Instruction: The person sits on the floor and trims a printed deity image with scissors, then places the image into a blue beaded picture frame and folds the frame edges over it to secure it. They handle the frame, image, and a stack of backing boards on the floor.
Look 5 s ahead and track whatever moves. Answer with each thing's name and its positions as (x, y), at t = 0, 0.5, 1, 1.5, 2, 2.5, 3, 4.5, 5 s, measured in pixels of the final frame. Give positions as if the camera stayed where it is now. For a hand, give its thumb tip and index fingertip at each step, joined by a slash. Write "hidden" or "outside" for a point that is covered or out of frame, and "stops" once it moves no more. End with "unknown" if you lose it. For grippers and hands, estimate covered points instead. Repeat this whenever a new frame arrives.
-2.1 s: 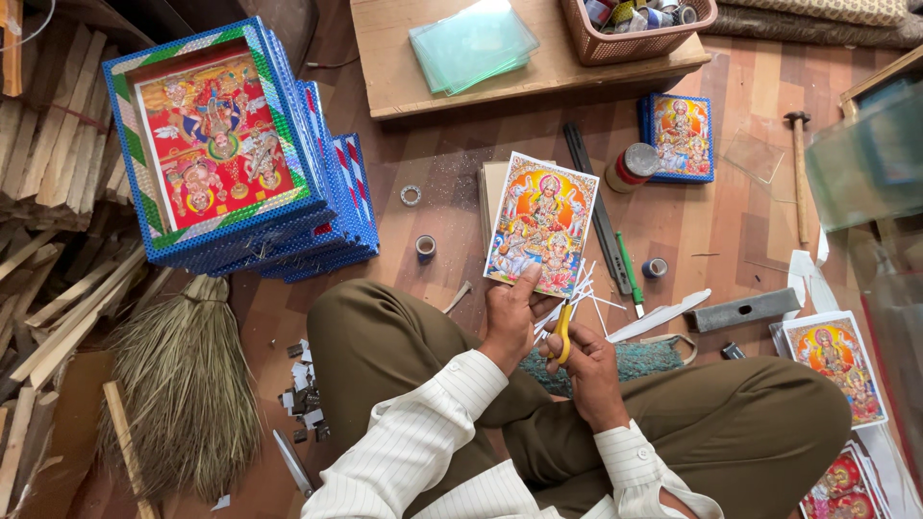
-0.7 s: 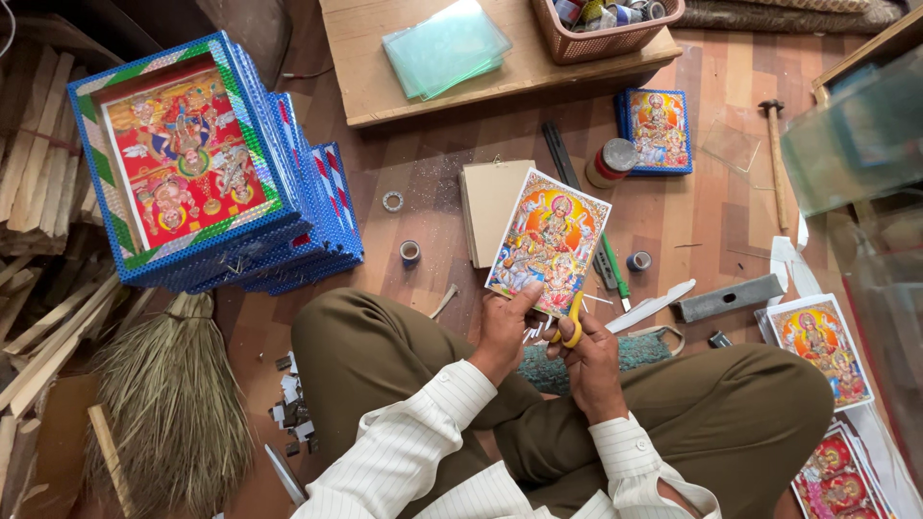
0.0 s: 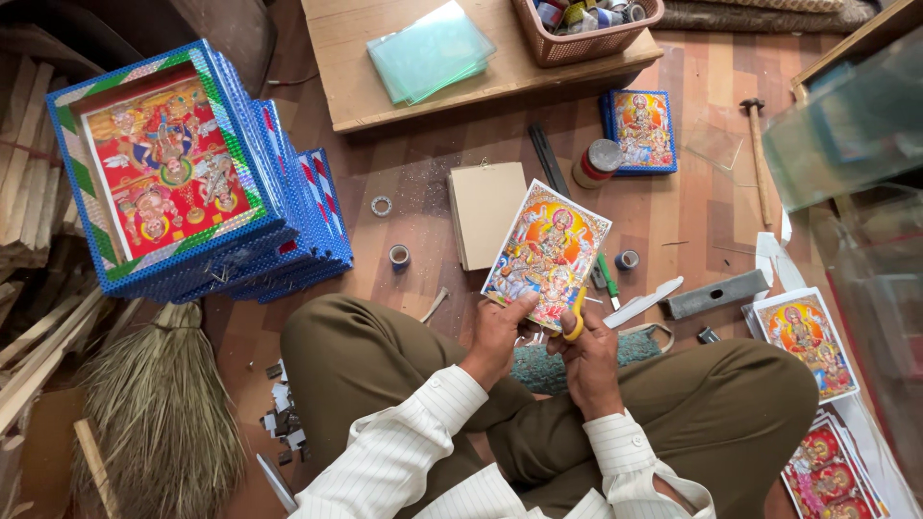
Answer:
printed deity picture: (547, 255) (551, 262) (549, 273) (557, 246) (477, 237) (457, 227) (463, 223) (469, 229) (470, 229)
yellow-handled scissors: (578, 300) (587, 298) (611, 291) (636, 268) (557, 275) (541, 293) (527, 307) stops
left hand: (533, 295)/(536, 302) (535, 300)/(538, 304) (527, 308)/(531, 310) (505, 263)/(524, 251) (495, 255)/(498, 246) (493, 241)/(493, 230) (491, 245)/(496, 234) (497, 250)/(499, 238) (499, 251)/(502, 239)
right hand: (570, 313)/(556, 310) (578, 310)/(566, 304) (597, 304)/(591, 301) (612, 269)/(627, 255) (533, 282)/(551, 266) (524, 315)/(518, 301) (528, 337)/(510, 324) (523, 339)/(514, 330) (521, 340)/(516, 328)

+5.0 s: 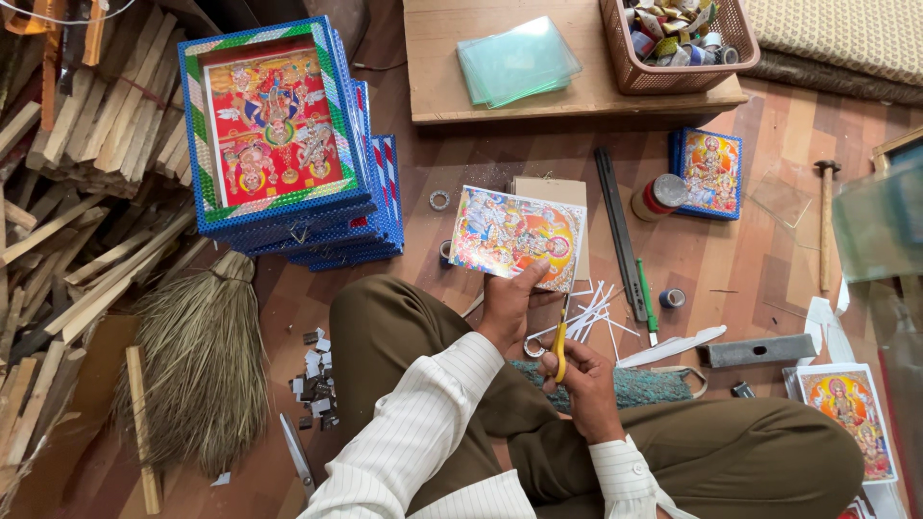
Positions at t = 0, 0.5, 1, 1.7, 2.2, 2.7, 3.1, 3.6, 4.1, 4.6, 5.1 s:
printed deity picture: (518, 238) (534, 251) (533, 251) (543, 259) (544, 258) (553, 264) (554, 262) (559, 271) (573, 282) (580, 274) (597, 272)
yellow-handled scissors: (562, 326) (577, 324) (577, 324) (590, 323) (589, 322) (598, 320) (594, 320) (609, 316) (664, 312) (673, 316) (645, 311)
left hand: (542, 264)/(546, 254) (556, 279)/(561, 277) (555, 280)/(561, 278) (563, 288)/(572, 293) (562, 290)/(570, 292) (568, 298)/(573, 302) (567, 297)/(572, 302) (570, 306)/(575, 313) (564, 308)/(568, 298) (546, 302)/(549, 296) (564, 302)/(587, 284)
right hand: (548, 357)/(544, 344) (567, 349)/(557, 341) (565, 349)/(558, 340) (576, 344)/(565, 328) (575, 344)/(567, 330) (585, 340)/(575, 333) (579, 338)/(569, 329) (592, 335)/(585, 326) (626, 326)/(641, 314) (636, 322)/(641, 313) (607, 327)/(624, 311)

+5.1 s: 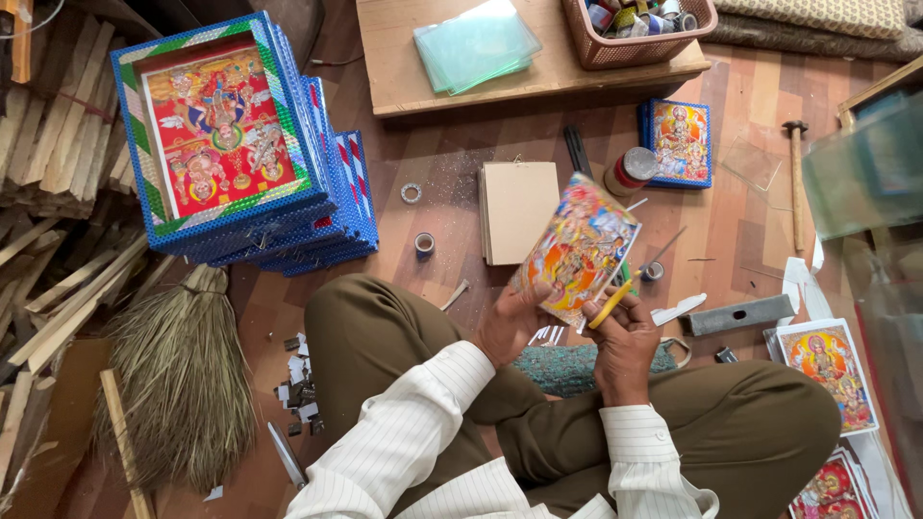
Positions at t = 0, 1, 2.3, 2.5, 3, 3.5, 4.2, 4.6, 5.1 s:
printed deity picture: (575, 252) (491, 198) (509, 211) (509, 210) (511, 210) (510, 210) (509, 211) (514, 214) (527, 229)
yellow-handled scissors: (626, 287) (528, 322) (538, 310) (539, 311) (539, 310) (539, 311) (537, 312) (541, 310) (555, 308)
left hand: (543, 285)/(565, 265) (497, 240)/(506, 239) (516, 251)/(519, 237) (515, 251)/(517, 238) (516, 250)/(517, 237) (516, 251)/(516, 235) (515, 249)/(517, 236) (518, 252)/(521, 248) (530, 266)/(537, 270)
right hand: (590, 306)/(605, 288) (527, 351)/(509, 344) (533, 342)/(519, 330) (534, 342)/(520, 330) (533, 343)/(519, 329) (530, 342)/(519, 330) (526, 342)/(519, 331) (530, 338)/(520, 330) (545, 330)/(536, 333)

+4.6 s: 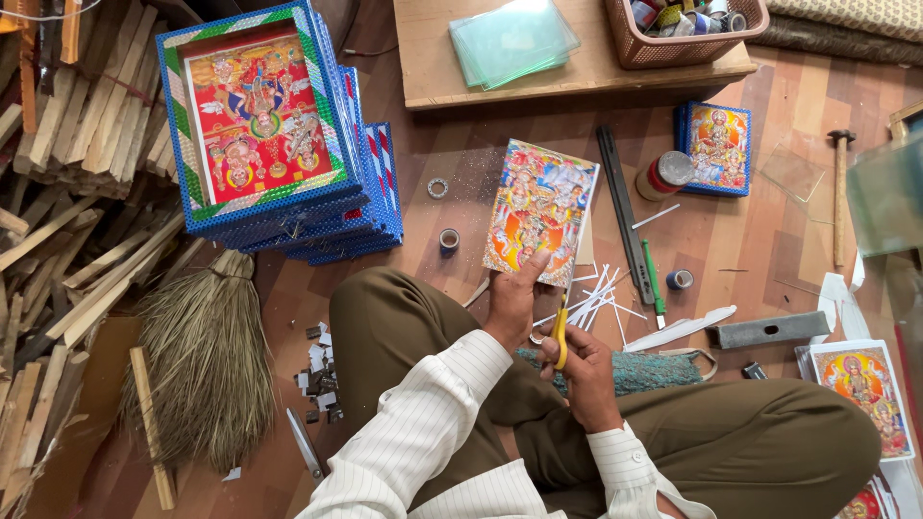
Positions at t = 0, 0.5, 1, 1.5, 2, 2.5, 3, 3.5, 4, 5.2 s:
printed deity picture: (541, 213) (553, 229) (552, 229) (569, 241) (568, 242) (582, 251) (585, 253) (590, 263) (590, 267) (549, 266)
yellow-handled scissors: (562, 313) (577, 311) (578, 311) (594, 307) (595, 307) (608, 305) (610, 305) (621, 303) (623, 304) (613, 318)
left hand: (542, 253)/(546, 249) (554, 268)/(561, 272) (554, 269)/(562, 269) (567, 281)/(569, 290) (565, 282)/(569, 288) (574, 293)/(582, 298) (575, 293)/(584, 299) (578, 302)/(587, 301) (577, 306)/(583, 302) (517, 229)/(513, 213)
right hand: (550, 340)/(540, 331) (566, 333)/(556, 335) (562, 334)/(555, 328) (581, 327)/(566, 317) (580, 325)/(565, 315) (597, 317)/(583, 309) (596, 317)/(583, 309) (604, 312)/(590, 304) (607, 313)/(594, 306) (604, 272)/(590, 269)

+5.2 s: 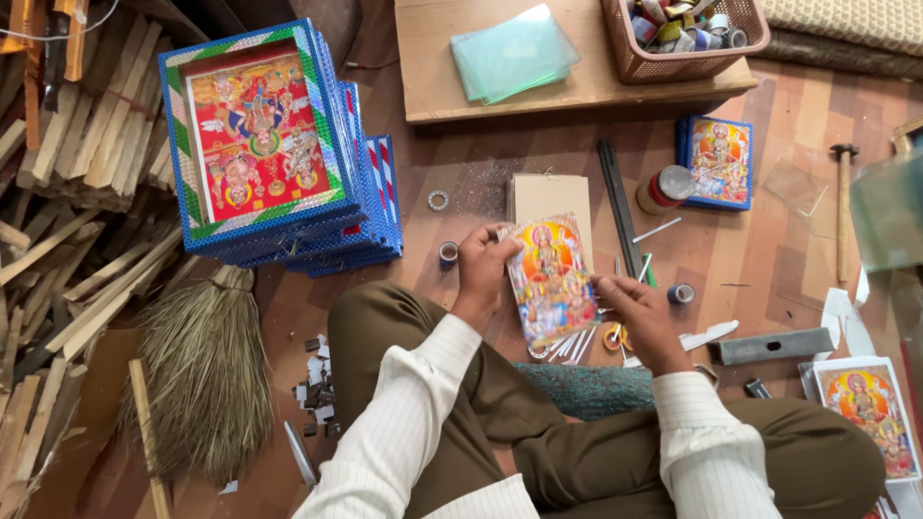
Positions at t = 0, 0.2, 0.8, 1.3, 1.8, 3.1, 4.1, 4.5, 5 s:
printed deity picture: (549, 278) (551, 247) (552, 228) stops
left hand: (517, 240)/(514, 225) (521, 216)/(508, 202) (525, 280)/(523, 236) (519, 278)/(518, 240) (526, 281)/(522, 242) (538, 210)/(529, 172) (534, 217)/(533, 181) (535, 216)/(533, 180) (496, 131)/(473, 96)
right hand: (605, 285)/(591, 281) (592, 277)/(589, 265) (568, 293)/(578, 251) (567, 286)/(578, 258) (571, 285)/(577, 261) (565, 280)/(561, 262) (561, 289)/(571, 267) stops

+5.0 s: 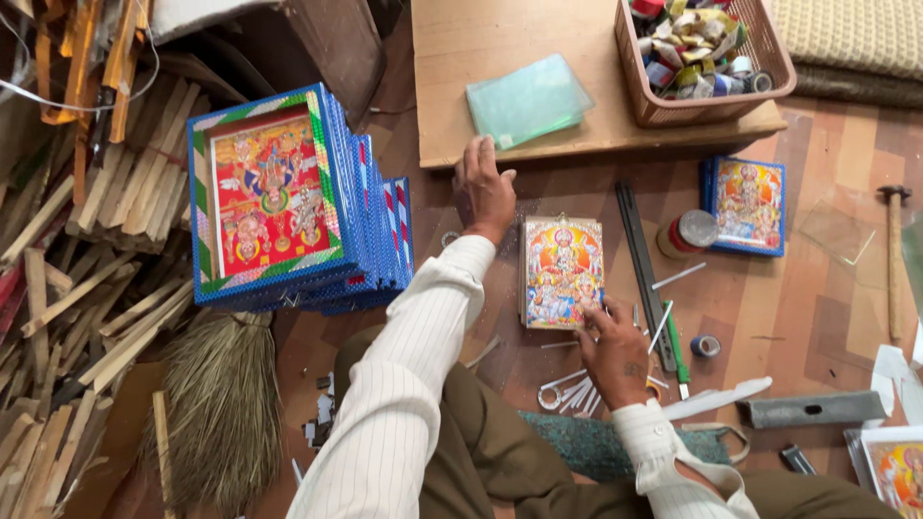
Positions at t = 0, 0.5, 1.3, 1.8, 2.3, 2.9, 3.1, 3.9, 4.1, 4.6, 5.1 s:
clear glass pane: (529, 101) (525, 105) (582, 239) (567, 268) stops
left hand: (514, 171)/(491, 137) (496, 162)/(498, 144) (522, 271)/(523, 263) (540, 325)/(528, 313) (539, 325)/(537, 293) (534, 321)/(537, 303) (534, 320)/(537, 305) (534, 319)/(540, 301) (533, 323)/(541, 304) (535, 318)/(541, 308) (479, 277)/(465, 260)
right hand: (578, 333)/(585, 311) (571, 333)/(581, 312) (613, 284)/(608, 266) (607, 299)/(604, 282) (585, 334)/(598, 293) (595, 326)/(595, 299) (597, 324)/(595, 299) (597, 325)/(599, 296) (596, 330)/(598, 302) (595, 326)/(599, 298) (611, 331)/(631, 304)

